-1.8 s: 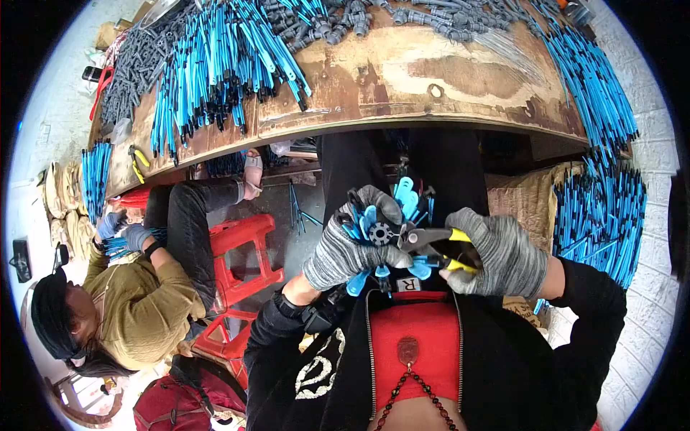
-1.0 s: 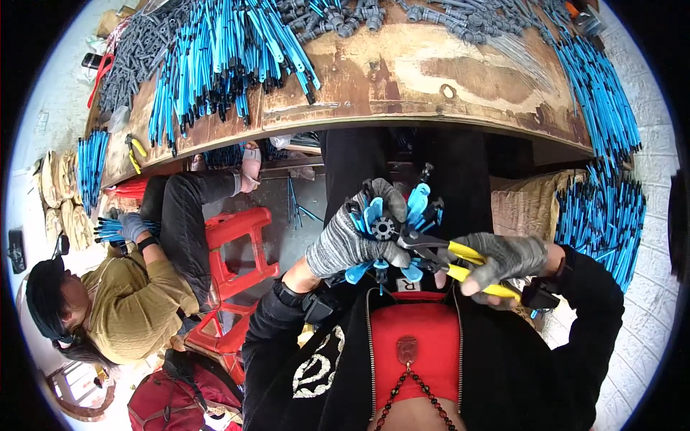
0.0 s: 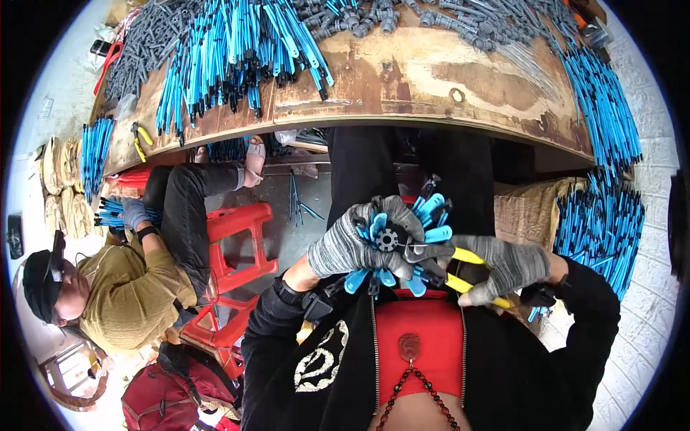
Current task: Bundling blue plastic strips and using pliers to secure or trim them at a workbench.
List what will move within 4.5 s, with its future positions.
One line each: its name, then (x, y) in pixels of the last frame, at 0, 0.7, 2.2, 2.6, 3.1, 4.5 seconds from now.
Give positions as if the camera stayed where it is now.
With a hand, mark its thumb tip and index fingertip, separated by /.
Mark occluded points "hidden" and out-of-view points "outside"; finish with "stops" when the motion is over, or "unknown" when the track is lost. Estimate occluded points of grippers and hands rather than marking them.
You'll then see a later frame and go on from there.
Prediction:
yellow-handled pliers: (453, 266) (449, 255) (547, 107) stops
bundle of black-tipped blue strips: hidden hidden hidden hidden (555, 113) (481, 126)
left hand: (405, 271)/(414, 231) (411, 271)/(410, 239) outside unknown
right hand: (468, 306)/(446, 291) (445, 268)/(449, 264) (575, 82)/(578, 82) (591, 86)/(593, 92) (596, 73)/(596, 73) (581, 83)/(585, 81)

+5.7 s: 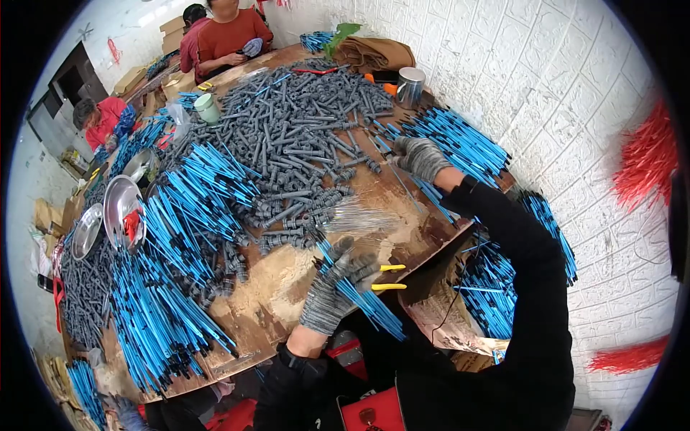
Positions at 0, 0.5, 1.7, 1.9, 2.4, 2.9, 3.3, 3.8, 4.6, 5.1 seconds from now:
bundle of black-tipped blue strips: (356, 293) (359, 302) (357, 301) (353, 301) (367, 300) (353, 301) (346, 297) (355, 301) (358, 301) (368, 306)
left hand: (345, 262)/(348, 246) (342, 281)/(343, 262) (344, 275)/(349, 262) (345, 277)/(349, 263) (376, 291)/(375, 271) (354, 289)/(357, 282) (343, 281)/(344, 262) (363, 286)/(355, 265) (361, 290)/(365, 281) (386, 305)/(383, 283)
right hand: (395, 159)/(399, 153) (375, 284)/(364, 273) (472, 138)/(468, 133) (534, 141)/(522, 124) (401, 299)/(385, 281) (424, 162)/(424, 154) (457, 143)/(455, 139) (401, 298)/(398, 289) (473, 131)/(470, 129) (483, 254)/(471, 247)

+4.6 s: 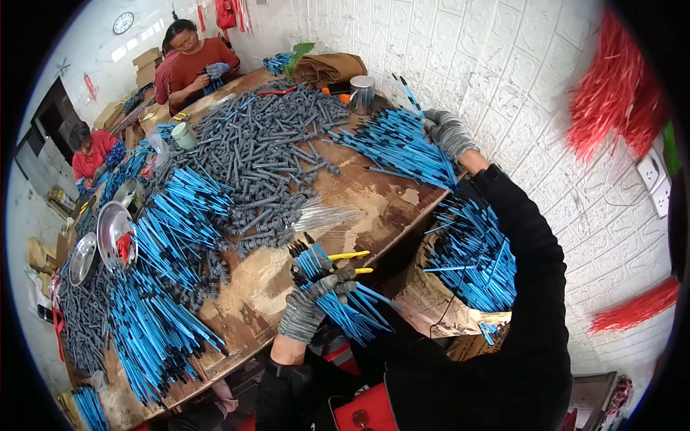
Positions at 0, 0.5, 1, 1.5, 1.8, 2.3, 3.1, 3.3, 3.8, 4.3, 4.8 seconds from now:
bundle of black-tipped blue strips: (334, 293) (349, 305) (312, 308) (310, 301) (314, 307) (307, 345) (285, 349) (274, 337) (288, 349) (328, 384) (330, 386)
left hand: (328, 276)/(332, 268) (351, 285)/(347, 267) (303, 293)/(305, 282) (304, 282)/(311, 264) (320, 299)/(318, 276) (307, 324)/(297, 312) (285, 346)/(273, 329) (284, 334)/(270, 313) (285, 334)/(278, 317) (328, 370)/(325, 353) (330, 372)/(326, 356)
right hand: (420, 122)/(419, 121) (429, 222)/(419, 219) (339, 286)/(342, 285) (376, 159)/(379, 151) (389, 133)/(393, 128) (315, 259)/(301, 248) (333, 234)/(331, 228) (336, 230)/(333, 227) (316, 262)/(306, 254) (336, 349)/(307, 345) (342, 357)/(310, 351)

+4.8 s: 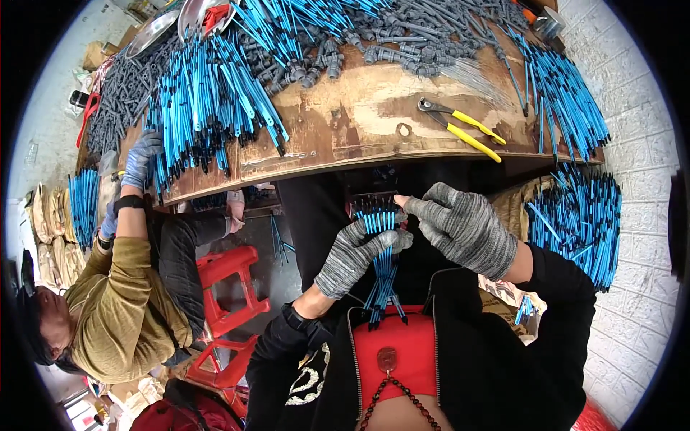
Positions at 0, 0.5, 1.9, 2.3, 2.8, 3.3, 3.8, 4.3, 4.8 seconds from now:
bundle of black-tipped blue strips: (382, 254) (385, 259) (386, 268) (387, 270) (386, 270) (385, 269) (384, 201) (387, 195) (383, 214)
thin metal wire: hidden hidden (389, 217) (390, 220) (386, 218) (383, 220) (374, 156) (388, 160) (376, 180)
left hand: (394, 238)/(401, 218) (397, 243)/(406, 224) (404, 253)/(413, 237) (404, 254)/(413, 238) (402, 254)/(413, 236) (404, 253)/(413, 237) (401, 179)/(407, 164) (405, 181)/(413, 165) (399, 178)/(408, 161)
right hand: (427, 228)/(401, 197) (434, 219)/(408, 201) (423, 233)/(406, 216) (425, 234)/(405, 217) (416, 231)/(405, 218) (412, 221)/(405, 214) (503, 104)/(502, 96) (474, 79)/(474, 76) (470, 92)/(470, 82)

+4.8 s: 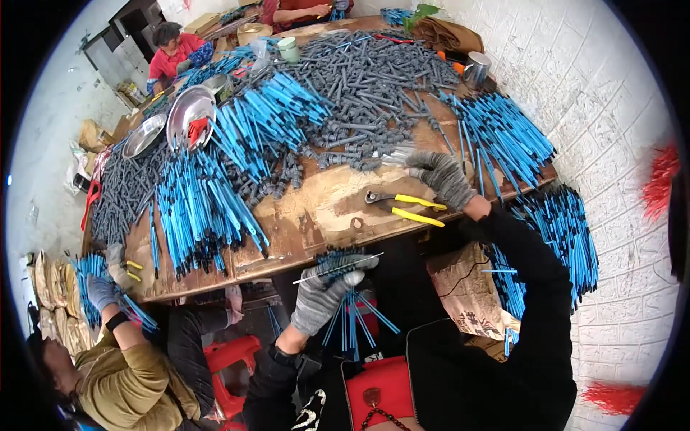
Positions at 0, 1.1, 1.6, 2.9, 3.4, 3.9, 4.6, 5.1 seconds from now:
bundle of black-tipped blue strips: (347, 293) (343, 276) (343, 277) (346, 280) (347, 281) (347, 281) (357, 281) (355, 274)
thin metal wire: (337, 268) (332, 246) (333, 245) (333, 245) (333, 247) (333, 246) (340, 244) (340, 237)
left hand: (355, 263)/(360, 249) (352, 258)/(351, 239) (352, 258)/(352, 243) (356, 259)/(357, 242) (357, 259)/(359, 243) (361, 261)/(365, 246) (369, 262)/(375, 248) (365, 258)/(372, 238)
right hand: (409, 173)/(407, 163) (384, 236)/(361, 213) (382, 235)/(356, 212) (378, 231)/(351, 216) (375, 234)/(351, 218) (374, 230)/(358, 216) (372, 234)/(356, 217) (412, 225)/(390, 204)

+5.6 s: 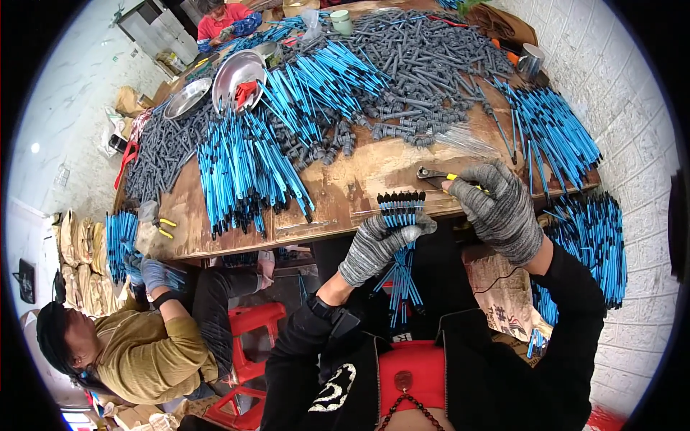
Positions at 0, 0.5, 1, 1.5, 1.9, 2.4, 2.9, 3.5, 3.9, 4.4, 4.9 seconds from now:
bundle of black-tipped blue strips: (400, 253) (401, 257) (362, 222) (379, 264) (379, 240) (378, 228) (391, 245) (388, 247) (384, 248) stops
thin metal wire: (388, 213) (387, 217) (380, 242) (371, 269) (384, 215) hidden hidden (381, 254) (388, 257) (398, 253) (396, 262)
thin metal wire: (427, 192) (396, 205) (383, 223) (368, 244) (375, 197) hidden hidden hidden (382, 237) (392, 236) (390, 242)
right hand: (469, 200)/(451, 177) (457, 192)/(452, 168) (406, 213)/(363, 225) (402, 219)/(376, 217) (429, 226)/(423, 219) (362, 203)/(352, 189) (373, 227)/(363, 217) (445, 182)/(438, 166) (463, 141)/(457, 130) (431, 159)/(431, 151) (407, 205)/(401, 195)

